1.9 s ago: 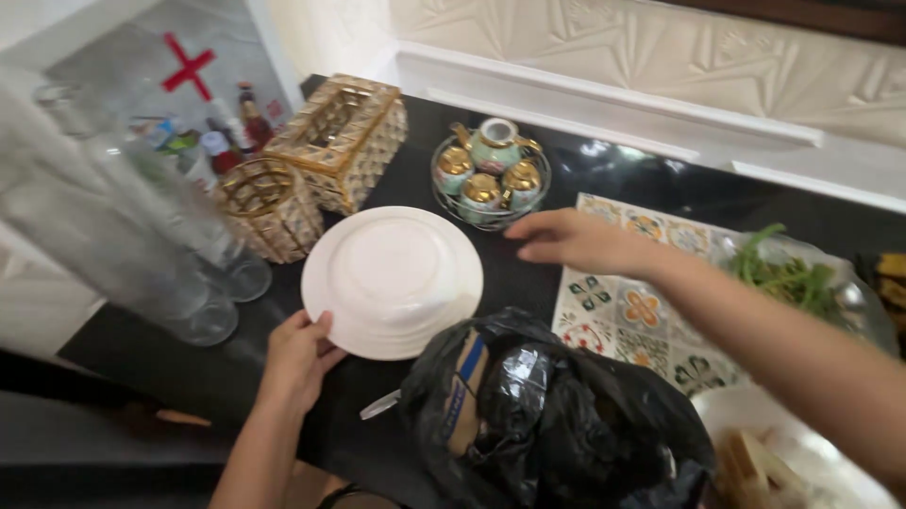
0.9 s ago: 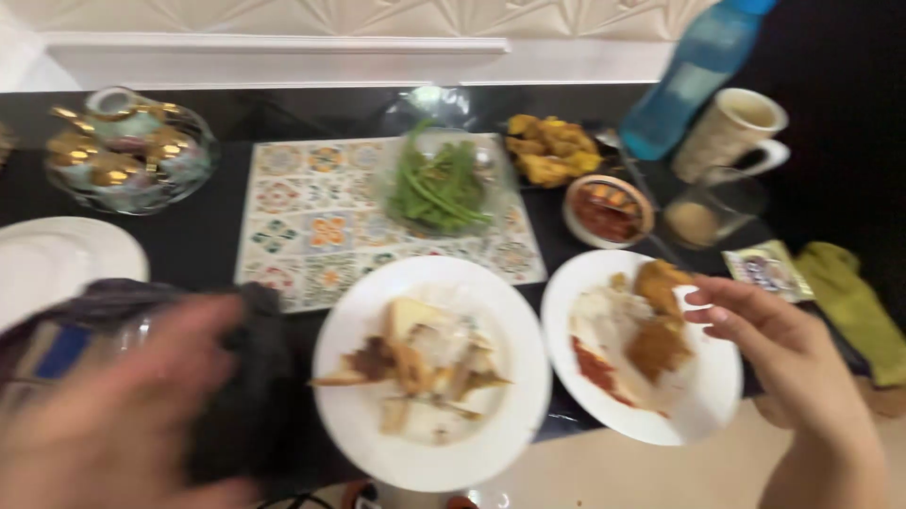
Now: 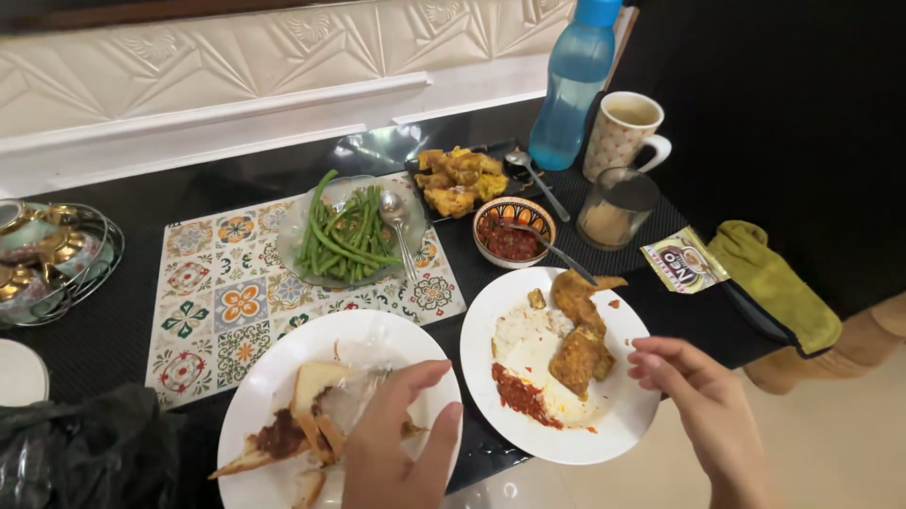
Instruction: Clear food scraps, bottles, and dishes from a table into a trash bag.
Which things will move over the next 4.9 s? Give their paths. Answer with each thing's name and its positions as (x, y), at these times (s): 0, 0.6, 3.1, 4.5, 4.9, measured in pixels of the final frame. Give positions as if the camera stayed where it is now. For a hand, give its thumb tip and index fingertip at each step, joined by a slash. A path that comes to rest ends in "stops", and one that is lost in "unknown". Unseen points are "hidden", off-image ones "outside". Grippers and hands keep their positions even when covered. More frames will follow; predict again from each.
blue plastic water bottle: (575, 85) (575, 85) outside hidden hidden
patterned ceramic mug: (621, 139) (621, 139) (621, 139) (621, 139) (629, 155)
left hand: (453, 411)/(441, 370) (502, 339)/(492, 308) unknown
right hand: (647, 360)/(633, 349) (608, 216)/(663, 153) unknown

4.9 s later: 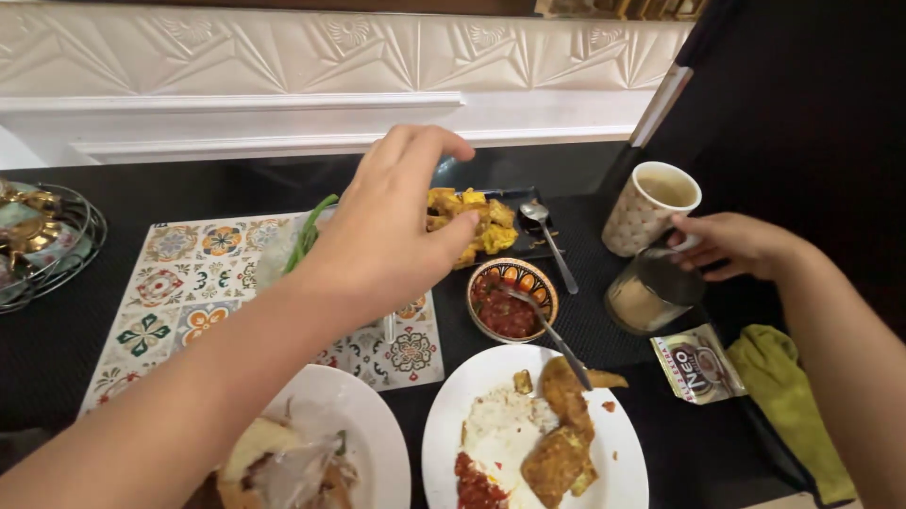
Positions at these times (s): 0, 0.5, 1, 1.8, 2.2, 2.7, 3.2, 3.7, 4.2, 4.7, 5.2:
upside-down white plate: outside outside outside outside outside (145, 324) (125, 331) stops
patterned ceramic mug: (651, 209) (651, 175) (507, 187) (170, 214) (149, 229) (239, 212) outside outside outside outside outside
left hand: (462, 215)/(455, 154) (29, 201)/outside outside outside outside (67, 320)/(88, 311) outside outside outside outside outside
right hand: (675, 217)/(677, 240) (693, 177)/(690, 201) unknown

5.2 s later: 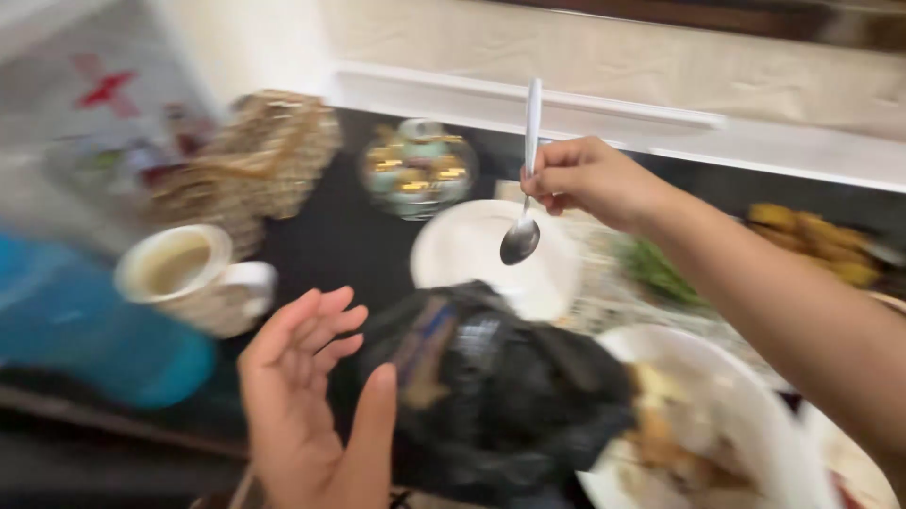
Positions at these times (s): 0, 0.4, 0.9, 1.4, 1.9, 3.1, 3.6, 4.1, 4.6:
metal tablespoon: (529, 177) outside outside outside outside hidden (794, 226) (666, 255) (573, 359)
white deep plate: (701, 424) (701, 424) (701, 424) (701, 424) (701, 424) (786, 403) (589, 236) (485, 273) (474, 262)
bread and food scraps: (679, 438) (679, 438) (679, 438) (679, 438) (679, 438) (757, 390) (573, 233) (471, 270) (457, 302)
left hand: (386, 369)/(303, 299) (726, 440)/(677, 356) (840, 435)/(817, 379) (800, 426)/(783, 382) (645, 422)/(631, 386) (404, 337)/(387, 311) (405, 279)/(407, 262) (386, 277)/(389, 262) (369, 272)/(374, 253)
right hand: (532, 191)/(538, 195) outside outside outside outside (852, 348)/(833, 339) (690, 233)/(685, 210) (650, 258)/(651, 241) (596, 342)/(573, 320)

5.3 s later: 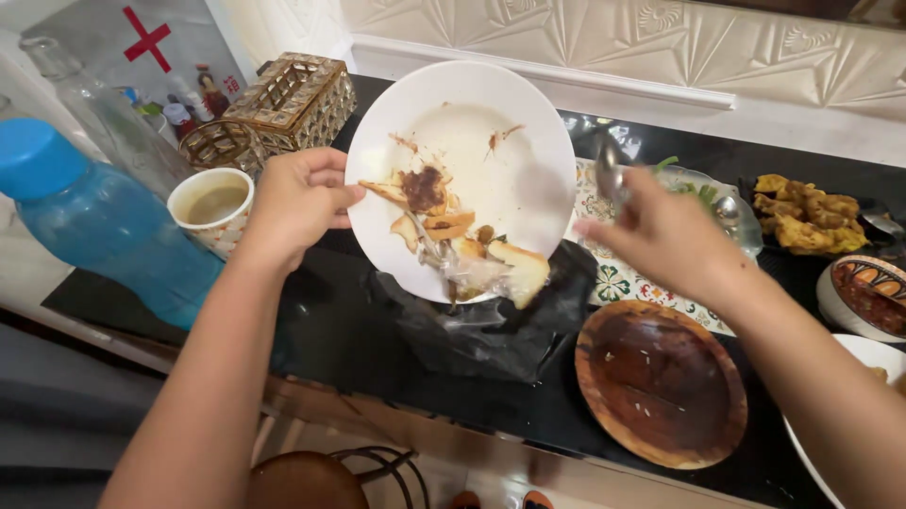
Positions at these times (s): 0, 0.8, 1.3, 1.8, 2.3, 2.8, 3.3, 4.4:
metal tablespoon: (613, 191) (507, 171) (481, 189) (501, 235) (546, 134) (514, 222) (575, 217) hidden
white deep plate: (460, 182) (472, 201) (475, 189) (464, 176) (462, 172) (465, 148) (435, 115) (633, 478)
bread and food scraps: (453, 243) (466, 262) (485, 281) (495, 296) stops
left hand: (361, 190)/(364, 173) (382, 183)/(386, 158) (379, 169)/(383, 145) (365, 155)/(368, 128) (359, 153)/(364, 129) (351, 138)/(351, 108) (322, 125)/(322, 94) outside/(536, 497)
right hand: (585, 230)/(611, 198) (556, 188)/(524, 170) (522, 207)/(491, 193) (538, 236)/(519, 225) (581, 157)/(565, 146) (547, 220)/(531, 215) (616, 235)/(595, 221) (798, 385)/(805, 344)

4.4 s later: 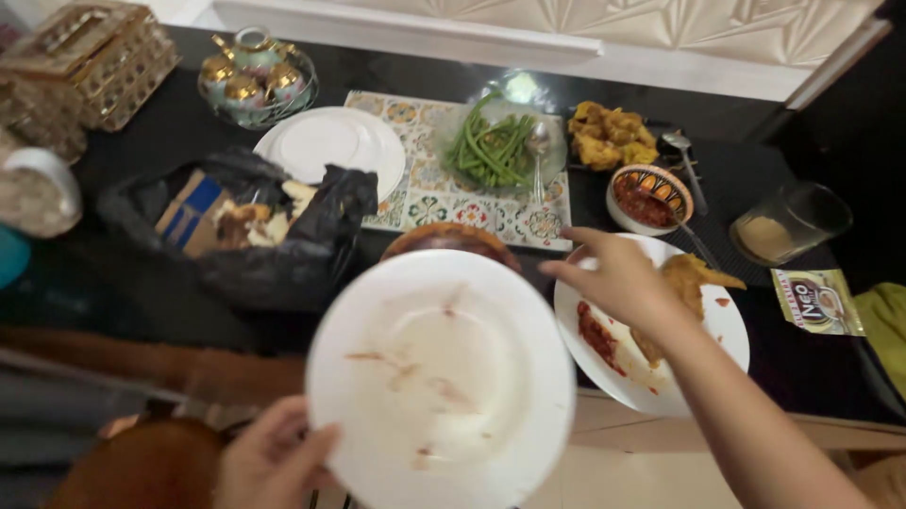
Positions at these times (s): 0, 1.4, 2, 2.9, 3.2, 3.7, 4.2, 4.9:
metal tablespoon: hidden (516, 235) (467, 224) stops
white deep plate: (440, 382) (438, 318) (426, 317) (468, 256) stops
brown wooden plate: (450, 245) (449, 304) (439, 305) stops
white plate with fried chicken and rice: (651, 325) (651, 325) (651, 325) (651, 325) (651, 325) (648, 354) (555, 285) (553, 130)
slim sauce-stained metal spoon: (682, 226) (682, 226) (682, 226) (682, 226) (682, 226) (682, 226) (682, 226) (703, 199)
left hand: (336, 421)/(334, 406) (363, 356)/(364, 345) (351, 359)/(352, 341) (561, 358)/(549, 321) (564, 284)/(560, 271) (554, 259)/(553, 250) (457, 209)/(495, 239) (505, 163)/(513, 145)
right hand: (547, 273)/(565, 239) (502, 268)/(524, 259) (496, 313)/(498, 287) (757, 278)/(754, 269) (746, 286)/(731, 295) (739, 372)/(709, 370) (692, 287)/(659, 291) (727, 215)/(718, 195)

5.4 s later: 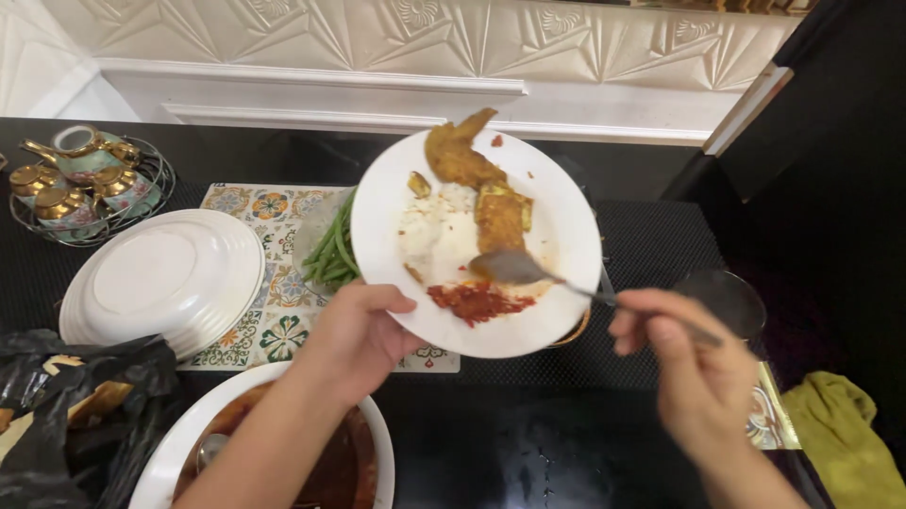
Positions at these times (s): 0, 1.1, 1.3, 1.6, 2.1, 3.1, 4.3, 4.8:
white plate with fried chicken and rice: (477, 240) (475, 231) (474, 232) (477, 223) (450, 226) (412, 214) (428, 220) (426, 220)
slim sauce-stained metal spoon: (587, 294) (599, 251) (580, 264) (570, 280) (647, 265) (630, 297) (604, 301) (597, 323)
left hand: (407, 300)/(434, 262) (431, 293)/(448, 249) (437, 295)/(449, 250) (446, 295)/(455, 247) (413, 299)/(424, 257) (374, 292)/(385, 249) (387, 296)/(401, 254) (388, 295)/(404, 255)
right hand: (669, 315)/(642, 292) (646, 198)/(624, 228) (627, 228)/(604, 251) (622, 267)/(589, 273) (718, 260)/(674, 261) (661, 310)/(643, 302) (635, 315)/(622, 305) (632, 327)/(619, 317)

